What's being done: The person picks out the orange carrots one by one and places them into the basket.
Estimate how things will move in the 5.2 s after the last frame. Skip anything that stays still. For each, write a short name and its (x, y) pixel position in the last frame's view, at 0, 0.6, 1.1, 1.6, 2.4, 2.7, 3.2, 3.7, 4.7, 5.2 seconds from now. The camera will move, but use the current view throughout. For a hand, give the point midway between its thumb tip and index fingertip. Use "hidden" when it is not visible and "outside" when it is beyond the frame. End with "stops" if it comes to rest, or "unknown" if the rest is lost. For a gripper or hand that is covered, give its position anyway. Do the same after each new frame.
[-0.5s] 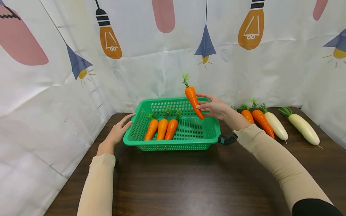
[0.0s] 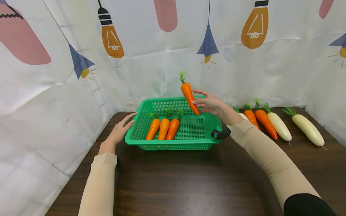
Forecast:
orange carrot: (189, 98) (187, 96) (184, 102) (186, 108) (185, 116) (186, 119) (187, 124) (185, 126) stops
right hand: (188, 96) (184, 94) (182, 96) (182, 102) (178, 109) (178, 114) (179, 120) (180, 119) (180, 121) (181, 116)

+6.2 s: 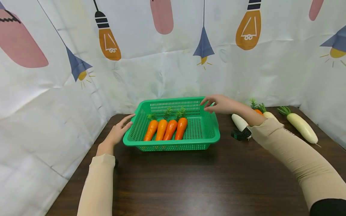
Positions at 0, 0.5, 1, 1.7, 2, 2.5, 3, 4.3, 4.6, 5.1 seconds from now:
orange carrot: (247, 121) (247, 121) (247, 121) (247, 121) (247, 121) (251, 123) (250, 123) (255, 121) (253, 122) (246, 120)
right hand: (198, 108) (217, 103) (235, 103) (247, 115) (247, 115) (246, 117) (244, 117) (251, 115) (250, 114) (244, 112)

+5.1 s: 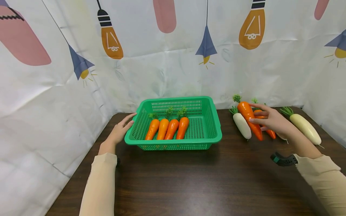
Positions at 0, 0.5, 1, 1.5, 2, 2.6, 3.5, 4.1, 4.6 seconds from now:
orange carrot: (250, 120) (241, 120) (228, 118) (219, 116) (212, 114) (206, 110) (198, 105) (193, 103) (188, 103)
right hand: (246, 112) (237, 111) (225, 109) (216, 107) (209, 105) (202, 100) (194, 95) (189, 94) (185, 95)

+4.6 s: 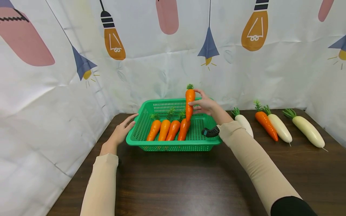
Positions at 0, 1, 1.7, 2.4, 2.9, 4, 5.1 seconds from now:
orange carrot: (190, 104) (190, 115) (194, 124) (195, 126) stops
right hand: (186, 96) (184, 107) (185, 117) (190, 117) (187, 122) (189, 115) (209, 114)

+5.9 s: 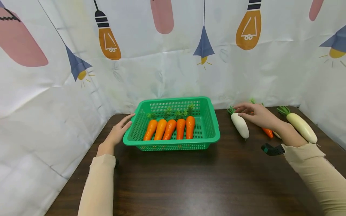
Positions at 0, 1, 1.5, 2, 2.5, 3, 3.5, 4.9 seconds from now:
orange carrot: (267, 130) (267, 130) (267, 130) (259, 123) (259, 123) (258, 123) (259, 122) (243, 111)
right hand: (233, 112) (253, 112) (256, 114) (255, 116) (254, 117) (254, 117) (254, 115) (238, 101)

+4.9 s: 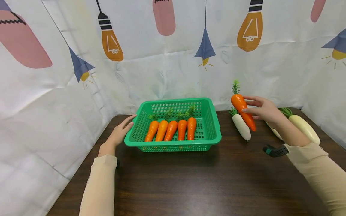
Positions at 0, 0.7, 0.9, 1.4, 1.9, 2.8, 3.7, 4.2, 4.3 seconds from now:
orange carrot: (243, 112) (226, 107) (224, 108) (215, 109) (207, 107) (195, 109) (183, 114) (185, 119) (186, 120)
right hand: (239, 103) (223, 98) (220, 98) (211, 99) (203, 97) (190, 98) (177, 104) (177, 109) (178, 109)

